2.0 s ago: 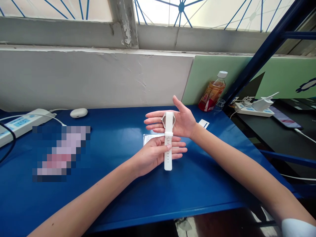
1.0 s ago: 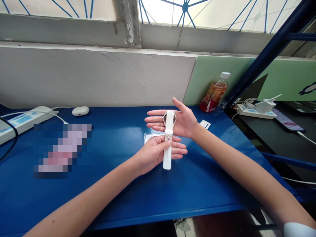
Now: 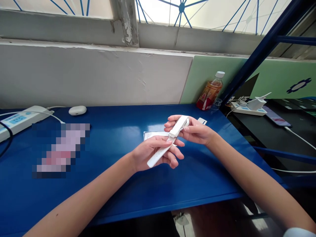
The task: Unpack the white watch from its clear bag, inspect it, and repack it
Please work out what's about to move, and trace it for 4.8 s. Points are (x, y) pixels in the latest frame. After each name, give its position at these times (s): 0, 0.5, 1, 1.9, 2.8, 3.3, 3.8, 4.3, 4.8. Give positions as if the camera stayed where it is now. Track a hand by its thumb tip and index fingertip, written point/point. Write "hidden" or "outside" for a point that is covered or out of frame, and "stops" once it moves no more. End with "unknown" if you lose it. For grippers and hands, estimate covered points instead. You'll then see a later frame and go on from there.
white wristwatch: (175, 132) (182, 116) (176, 130) (176, 129) (173, 131) (180, 130) (175, 134) (173, 136) (175, 137)
clear plastic bag with white insert and round tag: (154, 136) (154, 136) (154, 136) (154, 136) (154, 136) (164, 141) stops
left hand: (174, 142)/(183, 146) (163, 123)/(175, 129) (181, 137)/(182, 144) (178, 136)/(179, 144) (163, 136)/(168, 130) (168, 150)/(168, 133) (167, 146)/(167, 131) (168, 147)/(168, 133) (167, 148)/(168, 132)
right hand: (183, 130)/(170, 120) (194, 103)/(182, 110) (186, 109)/(168, 114) (193, 106)/(168, 116) (180, 127)/(175, 126) (185, 126)/(181, 127) (181, 129)/(178, 129) (179, 132)/(177, 134) (180, 141)/(174, 135)

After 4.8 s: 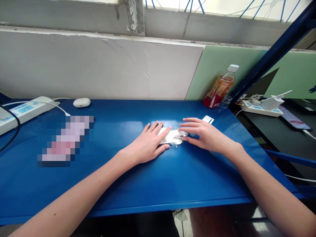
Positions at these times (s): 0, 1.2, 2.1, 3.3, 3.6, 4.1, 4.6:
left hand: (169, 145)/(171, 129) (169, 145)/(168, 127) stops
right hand: (184, 138)/(177, 132) (179, 137)/(178, 136) (180, 136)/(176, 137) (183, 132)/(180, 134) (178, 139)/(171, 132) (177, 146)/(169, 134) (171, 157)/(168, 135)

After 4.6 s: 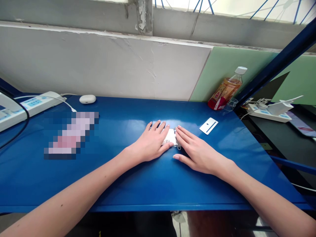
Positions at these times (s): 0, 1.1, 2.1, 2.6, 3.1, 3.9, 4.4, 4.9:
white wristwatch: hidden hidden (184, 136) (177, 142) (172, 139) stops
clear plastic bag with white insert and round tag: (170, 137) (169, 135) (182, 139) (178, 147) (173, 142) stops
left hand: (173, 143)/(170, 127) (172, 144)/(168, 129) (161, 136)/(168, 118) (175, 164)/(177, 131) (173, 160)/(172, 129) (169, 160)/(168, 126) (168, 160)/(165, 126) (168, 160)/(165, 125)
right hand: (173, 157)/(171, 135) (186, 134)/(175, 127) (190, 124)/(189, 127) (183, 130)/(181, 130) (179, 154)/(175, 127) (180, 157)/(176, 125) (180, 156)/(176, 126) (182, 154)/(178, 125)

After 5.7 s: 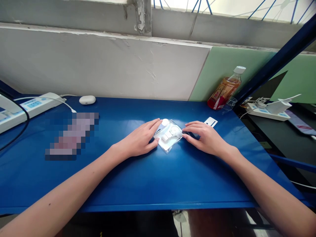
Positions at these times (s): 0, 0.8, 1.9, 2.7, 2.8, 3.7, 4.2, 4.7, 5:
left hand: (159, 139)/(162, 122) (163, 146)/(163, 127) (131, 111)/(127, 110) (162, 149)/(160, 127) (162, 149)/(160, 127) (162, 153)/(165, 129) (161, 138)/(169, 133) (164, 145)/(166, 124) (164, 151)/(164, 127)
right hand: (184, 136)/(182, 134) (181, 145)/(176, 128) (181, 145)/(176, 128) (181, 147)/(178, 126) (181, 147)/(179, 127) (182, 153)/(178, 130) (184, 141)/(177, 136) (183, 133)/(181, 128) (182, 139)/(176, 128)

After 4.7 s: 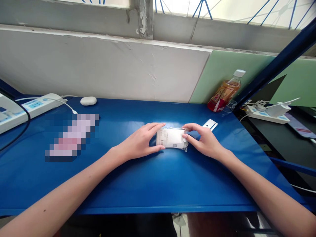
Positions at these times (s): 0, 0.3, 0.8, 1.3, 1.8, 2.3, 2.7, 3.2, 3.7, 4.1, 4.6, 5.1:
left hand: (164, 147)/(167, 126) (164, 153)/(165, 129) (161, 155)/(160, 128) (159, 156)/(160, 129) (163, 156)/(164, 130) (166, 153)/(166, 131) (168, 149)/(165, 127) (168, 151)/(165, 131) (168, 153)/(165, 134) (166, 150)/(164, 131) (162, 146)/(161, 129) (164, 151)/(164, 131)
right hand: (184, 135)/(181, 130) (182, 141)/(177, 130) (180, 154)/(177, 129) (180, 153)/(175, 130) (179, 153)/(174, 135) (182, 143)/(178, 125) (178, 150)/(176, 133) (183, 140)/(177, 129) (184, 140)/(176, 132) (188, 137)/(178, 131) (182, 140)/(176, 133) (179, 145)/(175, 138)

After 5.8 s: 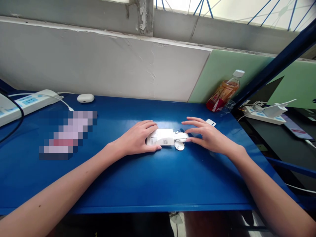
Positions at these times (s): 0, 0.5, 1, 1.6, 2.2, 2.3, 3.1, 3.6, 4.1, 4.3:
white wristwatch: (181, 136) (182, 137) (185, 136) (195, 122) (193, 118) (187, 124) (185, 120) (169, 122) stops
clear plastic bag with white insert and round tag: (163, 138) (164, 138) (162, 137) (163, 138) (168, 141) (168, 141) (154, 130) stops
left hand: (161, 149)/(159, 130) (162, 150)/(160, 131) (159, 148)/(159, 131) (160, 150)/(158, 132) (162, 152)/(165, 129) (160, 149)/(159, 127) (185, 129)/(187, 138) (175, 128)/(183, 137) (177, 133)/(186, 143) (175, 131)/(184, 142)
right hand: (186, 140)/(185, 138) (179, 145)/(176, 137) (188, 140)/(185, 134) (202, 122)/(197, 120) (200, 120)/(195, 118) (193, 126)/(189, 124) (184, 108)/(177, 115) (173, 104)/(157, 105) (172, 105)/(156, 113) (174, 103)/(156, 112)

